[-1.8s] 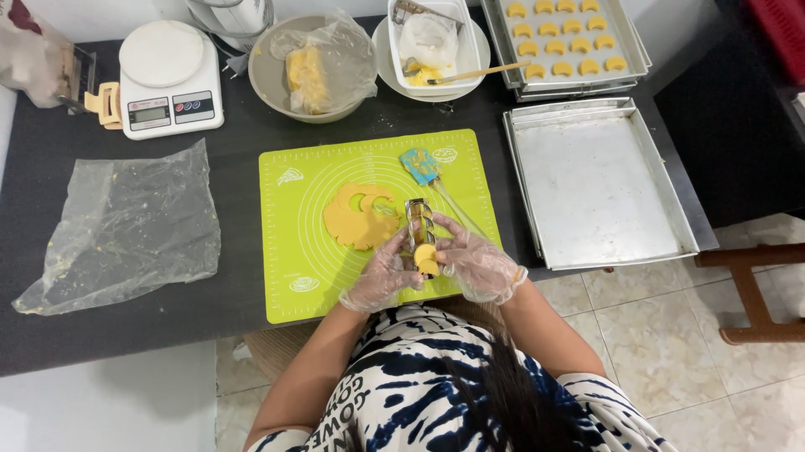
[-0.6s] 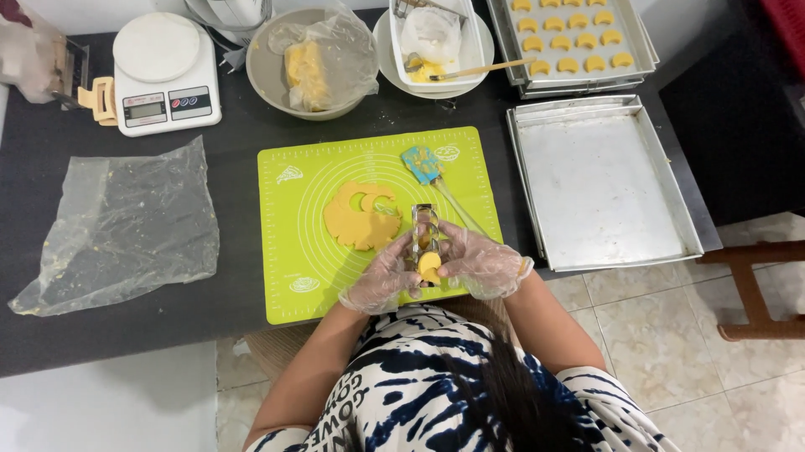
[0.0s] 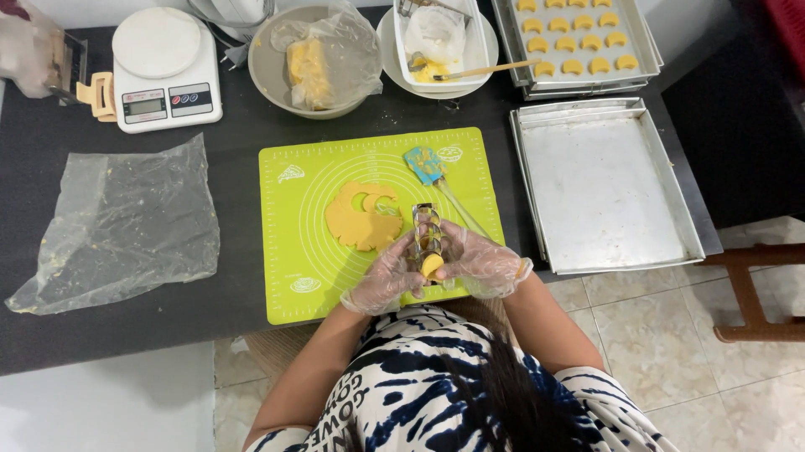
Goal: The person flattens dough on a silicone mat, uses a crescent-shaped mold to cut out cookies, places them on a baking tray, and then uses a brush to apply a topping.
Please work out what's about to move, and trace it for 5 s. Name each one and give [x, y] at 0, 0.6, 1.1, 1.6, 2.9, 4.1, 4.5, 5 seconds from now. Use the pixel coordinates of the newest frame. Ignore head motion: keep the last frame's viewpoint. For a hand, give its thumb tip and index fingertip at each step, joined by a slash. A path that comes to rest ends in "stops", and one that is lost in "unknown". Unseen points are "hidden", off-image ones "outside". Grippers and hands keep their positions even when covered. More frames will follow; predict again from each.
metal crescent cookie cutter with wooden handle: [428, 239] [417, 229] [417, 227] [415, 229] [297, 235] [286, 242] stops
crescent-shaped dough piece: [431, 264] [426, 256] [425, 259] [483, 210] [476, 201] [476, 201] hidden hidden
white plastic tub with butter, flour and a spare cutter: [440, 35] [440, 35] [440, 35] [440, 35] [440, 35] [465, 116] [455, 172] [465, 173]
wooden-handled pastry brush: [484, 70] [484, 70] [484, 70] [484, 70] [484, 70] [544, 154] [527, 208] [530, 230]
left hand: [429, 283]/[425, 226] [430, 276]/[414, 220] [431, 272]/[414, 215] [425, 270]/[410, 215] [338, 269]/[304, 224] [389, 209]/[387, 167] [425, 214]/[420, 193] [433, 214]/[425, 190]
right hand: [429, 286]/[413, 224] [425, 266]/[428, 244] [420, 263]/[424, 248] [473, 210]/[477, 198] [493, 104]/[488, 106] [538, 164]/[533, 154] [556, 205]/[557, 185] [535, 230]/[533, 229]

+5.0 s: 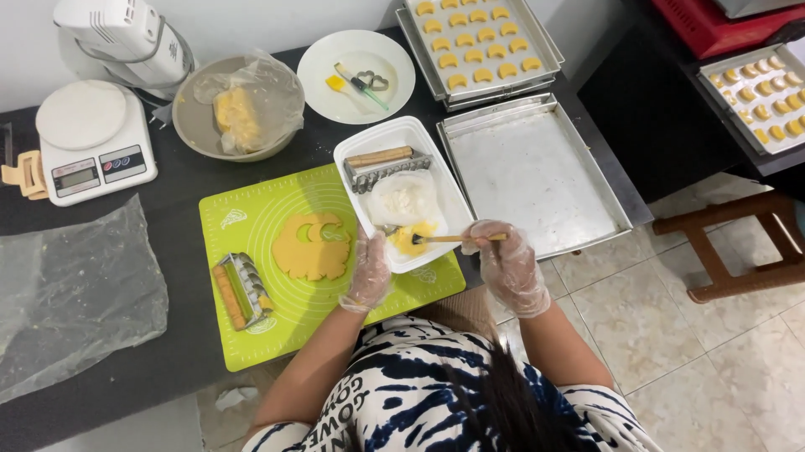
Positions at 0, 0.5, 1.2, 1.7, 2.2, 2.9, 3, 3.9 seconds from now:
wooden-handled pastry brush: [459, 239] [452, 246] [500, 133] [509, 133] [515, 136] [554, 126] [573, 117] [584, 122]
left hand: [382, 237]/[373, 215] [389, 239]/[376, 213] [376, 254]/[362, 235] [374, 256]/[359, 234] [377, 251]/[360, 227] [377, 248]/[358, 221] stops
right hand: [470, 237]/[468, 236] [462, 246]/[462, 245] [507, 128]/[513, 123] [521, 126]/[527, 126] [523, 126]/[529, 128] [573, 121]/[575, 115] [593, 112]/[601, 109] [601, 121]/[601, 117]

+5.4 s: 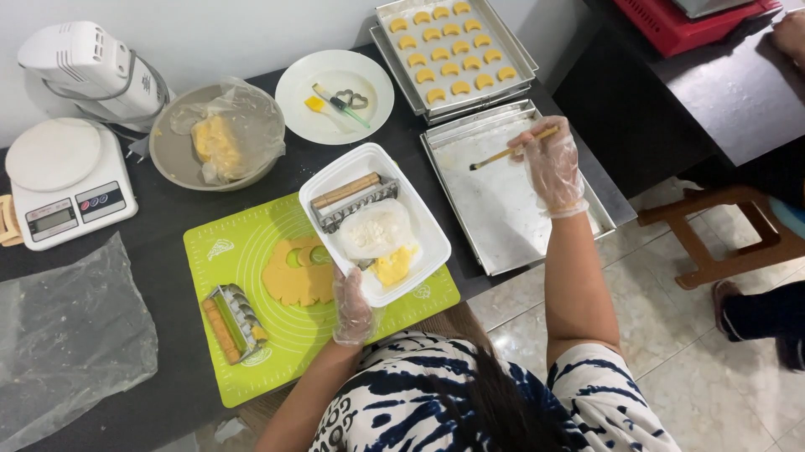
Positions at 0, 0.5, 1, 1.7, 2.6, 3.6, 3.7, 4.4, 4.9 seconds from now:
wooden-handled pastry brush: [513, 149] [434, 251] [417, 261] [503, 188] [493, 151] [521, 147] [528, 146] [558, 141] [567, 135]
left hand: [369, 268]/[346, 237] [366, 268]/[342, 239] [367, 269]/[340, 239] [368, 270]/[338, 242] [368, 268]/[336, 242] [369, 270]/[335, 246] stops
right hand: [522, 132]/[530, 133] [440, 244]/[447, 234] [424, 260]/[424, 257] [516, 179]/[519, 174] [494, 140]/[499, 140] [535, 121]/[526, 132] [543, 119]/[534, 130] [571, 111]/[560, 129] [575, 109]/[569, 129]

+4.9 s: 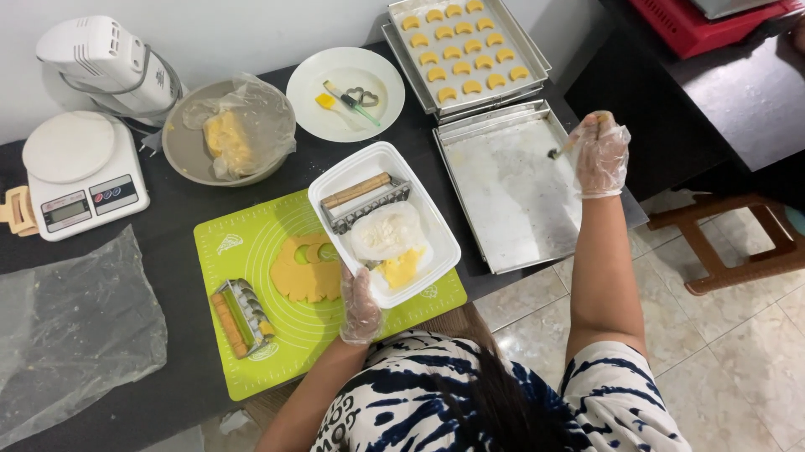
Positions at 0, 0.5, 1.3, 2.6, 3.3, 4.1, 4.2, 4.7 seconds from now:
wooden-handled pastry brush: [579, 137] [587, 138] [436, 255] [505, 181] [529, 173] [552, 164] [553, 165] [581, 150]
left hand: [378, 270]/[344, 249] [378, 270]/[344, 251] [375, 270]/[343, 255] [379, 271]/[350, 260] [380, 271]/[352, 263] [381, 272]/[356, 267] stops
right hand: [587, 111]/[581, 131] [600, 108]/[592, 123] [433, 258]/[435, 257] [511, 165]/[511, 168] [544, 148]/[536, 157] [566, 143]/[552, 158] [569, 145]/[553, 159] [600, 129]/[581, 143]

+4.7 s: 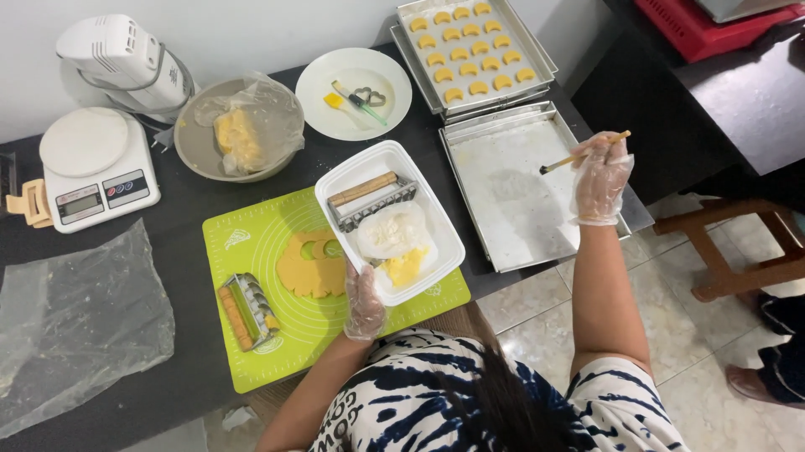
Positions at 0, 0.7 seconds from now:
wooden-handled pastry brush: [585, 152] [599, 161]
right hand: [603, 132]/[585, 145] [616, 137]/[598, 154]

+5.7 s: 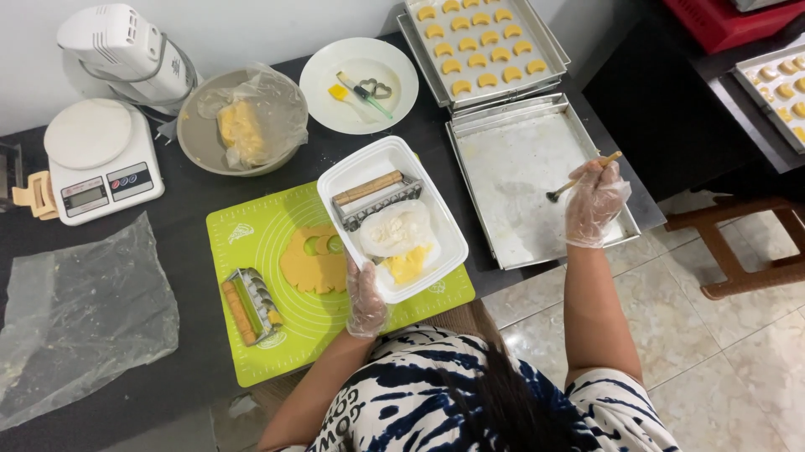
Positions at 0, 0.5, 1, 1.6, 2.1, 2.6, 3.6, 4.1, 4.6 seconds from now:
wooden-handled pastry brush: [584, 176] [587, 178] [626, 171] [624, 176] [628, 174] [506, 238] [568, 212] [551, 219] [564, 210]
right hand: [597, 156]/[579, 174] [605, 156]/[585, 174] [653, 155]/[630, 160] [643, 163]/[630, 172] [648, 160]/[627, 172] [523, 232]/[513, 234] [587, 201]/[574, 203] [562, 197]/[556, 207] [579, 193]/[569, 203]

